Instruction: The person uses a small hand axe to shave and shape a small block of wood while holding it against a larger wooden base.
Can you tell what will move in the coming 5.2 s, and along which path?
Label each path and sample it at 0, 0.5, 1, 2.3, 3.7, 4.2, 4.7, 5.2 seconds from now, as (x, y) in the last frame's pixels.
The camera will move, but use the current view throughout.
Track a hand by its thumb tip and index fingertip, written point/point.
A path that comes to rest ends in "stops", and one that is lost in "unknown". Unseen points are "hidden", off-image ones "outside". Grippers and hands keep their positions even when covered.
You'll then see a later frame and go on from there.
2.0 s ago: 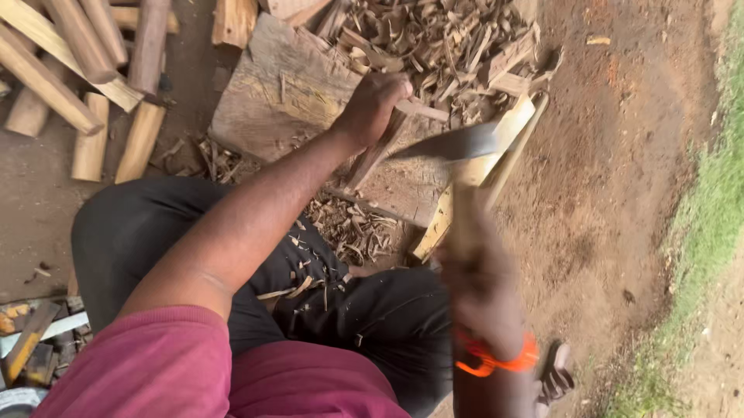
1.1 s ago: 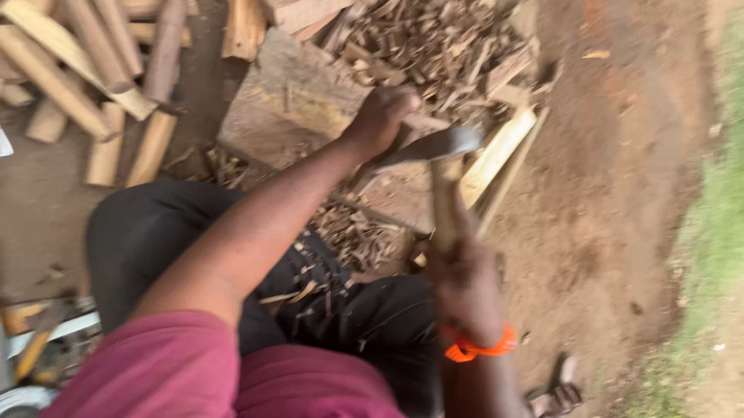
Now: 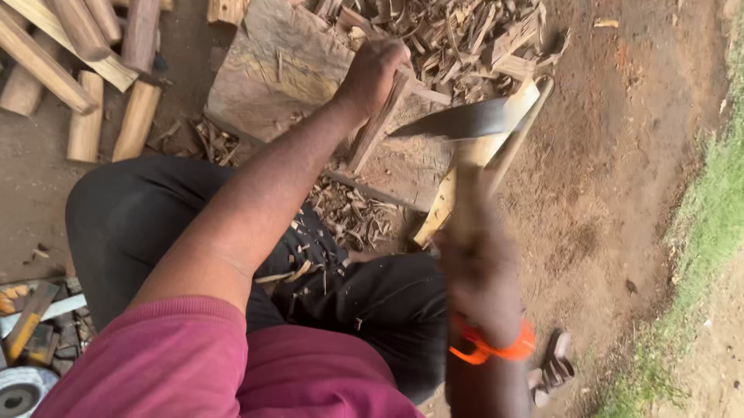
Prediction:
small hand axe with wooden handle: (470, 174) (467, 177) (462, 203) (466, 217) (502, 167) (443, 177) (467, 173) (495, 153)
small dark wood block: (380, 121) (379, 119) (377, 117) (402, 113) (378, 124) (381, 131) (379, 143) (378, 125)
left hand: (407, 63)/(404, 74) (398, 50)/(395, 72) (390, 38)/(401, 50) (409, 160)/(402, 102) (391, 73)/(402, 97) (396, 88)/(391, 107) (398, 85)/(395, 112) (396, 83)/(404, 102)
right hand: (454, 242)/(479, 175) (442, 248)/(484, 183) (450, 259)/(482, 210) (438, 257)/(480, 203) (451, 241)/(513, 177) (431, 246)/(455, 172) (436, 252)/(477, 172) (458, 251)/(496, 175)

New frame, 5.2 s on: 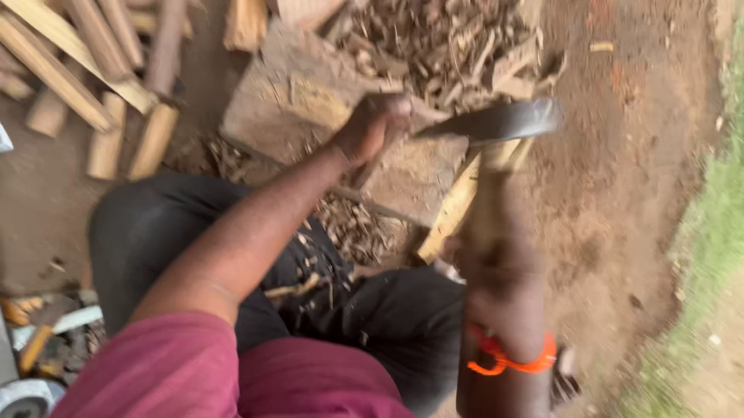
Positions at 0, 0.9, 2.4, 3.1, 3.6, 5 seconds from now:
small hand axe with wooden handle: (494, 174) (439, 188) (424, 197) (477, 193) (432, 194) (418, 198)
left hand: (400, 108)/(406, 125) (399, 101)/(400, 124) (401, 112)/(403, 124) (411, 121)/(408, 117) (392, 100)/(396, 128) (383, 98)/(388, 125)
right hand: (460, 267)/(496, 194) (418, 252)/(449, 189) (409, 248)/(437, 190) (452, 254)/(485, 194) (417, 249)/(449, 188) (413, 243)/(408, 202)

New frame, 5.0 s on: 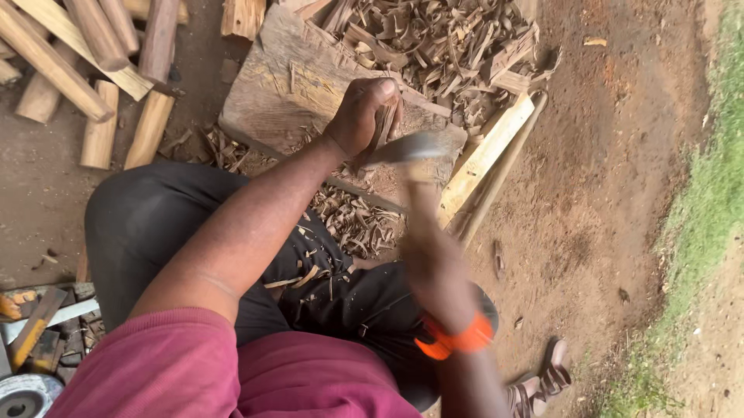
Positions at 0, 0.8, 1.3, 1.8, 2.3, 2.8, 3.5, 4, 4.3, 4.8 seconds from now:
small hand axe with wooden handle: (421, 192) (424, 200) (534, 182) (555, 187) (543, 177) (588, 184) (447, 179) (446, 182) (561, 197) (533, 185)
small dark wood block: (381, 128) (377, 143) (376, 143) (379, 146) (379, 141) (377, 140) (382, 142) (381, 141) (375, 137) (372, 138)
left hand: (389, 89)/(393, 117) (396, 94)/(397, 108) (389, 93)/(392, 122) (397, 95)/(396, 122) (394, 92)/(396, 122) (395, 90)/(396, 121) (395, 88)/(399, 121) (390, 85)/(390, 121) (388, 82)/(383, 116) (375, 82)/(383, 111)
right hand: (415, 236)/(412, 194) (414, 247)/(437, 191) (474, 257)/(557, 194) (482, 246)/(551, 177) (476, 245)/(540, 173) (482, 248)/(556, 174) (432, 240)/(465, 176) (422, 251)/(453, 175) (450, 255)/(469, 186) (469, 251)/(532, 191)

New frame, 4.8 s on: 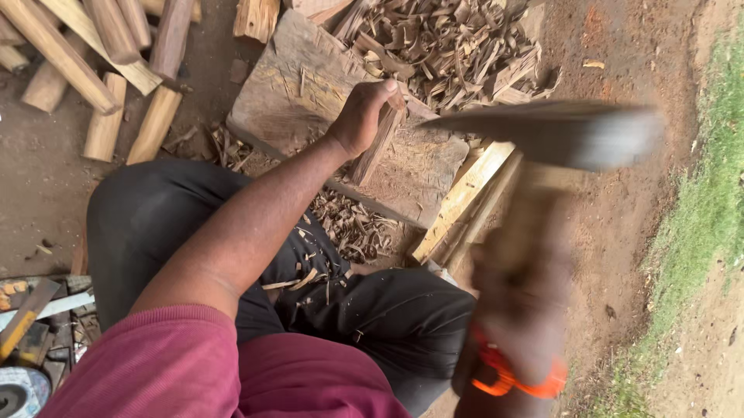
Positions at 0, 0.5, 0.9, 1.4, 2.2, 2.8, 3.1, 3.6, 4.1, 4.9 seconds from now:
small hand axe with wooden handle: (544, 197) (547, 209) (516, 200) (483, 209) (450, 202) (537, 176) (429, 189) (441, 191) (433, 189) (512, 197)
small dark wood block: (379, 139) (380, 133) (385, 125) (386, 129) (382, 139) (382, 131) (383, 137) (379, 142) (375, 138) (379, 127)
left hand: (386, 84)/(391, 113) (388, 74)/(391, 111) (389, 72)/(396, 98) (391, 76)/(398, 103) (399, 77)/(400, 111) (403, 84)/(402, 120) (398, 83)/(393, 121) (390, 78)/(388, 117) (385, 77)/(391, 104) (390, 69)/(389, 101)
right hand: (476, 259)/(544, 203) (461, 259)/(496, 197) (462, 259)/(523, 207) (447, 263)/(491, 208) (420, 263)/(458, 192) (486, 255)/(562, 185) (446, 258)/(476, 193) (429, 257)/(445, 193) (427, 254)/(438, 197) (455, 260)/(518, 196)

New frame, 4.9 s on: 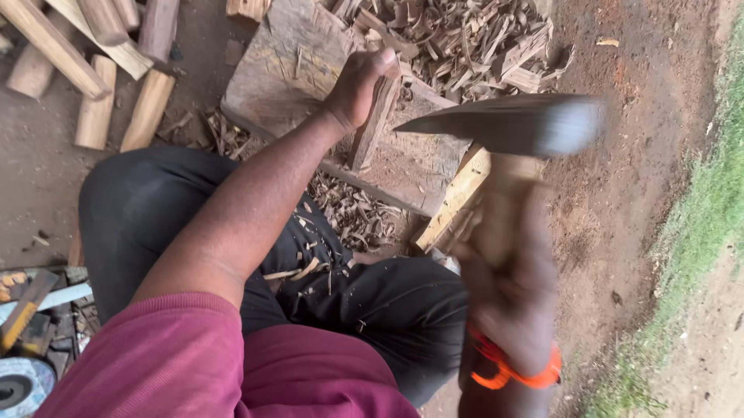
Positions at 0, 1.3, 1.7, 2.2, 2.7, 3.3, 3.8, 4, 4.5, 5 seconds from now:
small hand axe with wooden handle: (511, 186) (442, 192) (429, 187) (429, 186) (413, 194) (440, 208) (441, 202) (502, 195) (552, 189) (522, 190)
small dark wood block: (375, 118) (374, 120) (370, 127) (376, 131) (372, 127) (380, 116) (387, 127) (393, 140) stops
left hand: (385, 58)/(386, 91) (371, 50)/(372, 82) (379, 61)/(387, 96) (387, 76)/(390, 111) (382, 67)/(393, 101) (395, 57)/(401, 67) (404, 80)/(406, 100) (411, 95)/(412, 117) (414, 102)/(412, 123) (411, 92)/(408, 112)
right hand: (454, 252)/(518, 185) (423, 244)/(452, 179) (435, 229)/(433, 182) (424, 245)/(443, 188) (417, 236)/(430, 185) (420, 254)/(456, 203) (423, 256)/(453, 196) (460, 261)/(518, 199) (484, 261)/(575, 195) (466, 257)/(533, 190)

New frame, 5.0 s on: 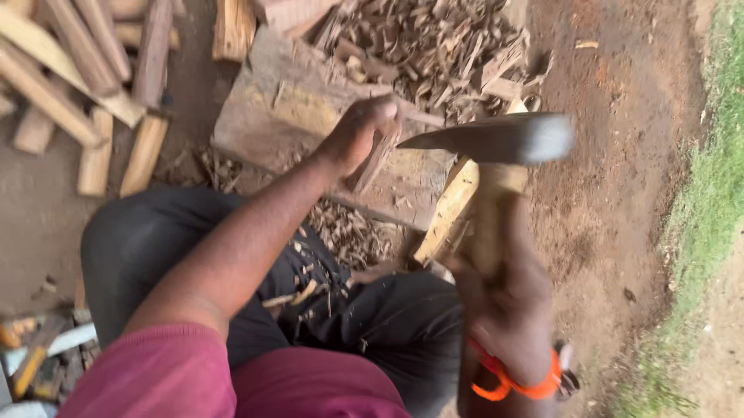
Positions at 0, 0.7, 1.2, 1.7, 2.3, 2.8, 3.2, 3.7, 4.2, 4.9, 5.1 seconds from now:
small hand axe with wooden handle: (500, 195) (427, 187) (415, 200) (405, 206) (411, 195) (418, 207) (510, 189) (476, 187) (429, 188) (440, 190) (458, 203)
small dark wood block: (377, 154) (375, 147) (374, 142) (373, 142) (367, 135) (369, 146) (373, 153) (370, 158) (372, 147) (379, 133) (371, 143)
left hand: (392, 107)/(392, 125) (389, 106)/(389, 124) (383, 96)/(388, 117) (377, 89)/(388, 107) (368, 80)/(378, 103) (375, 81)/(389, 97) (387, 111)/(385, 130) (385, 108)/(379, 126) (384, 100)/(382, 122) (382, 86)/(387, 104) (376, 90)/(382, 108)
right hand: (451, 263)/(509, 195) (420, 250)/(442, 184) (403, 250)/(426, 186) (397, 249)/(413, 188) (402, 249)/(426, 191) (404, 258)/(428, 193) (464, 266)/(541, 199) (449, 254)/(476, 189) (411, 252)/(427, 191) (427, 254)/(450, 192) (436, 261)/(471, 203)

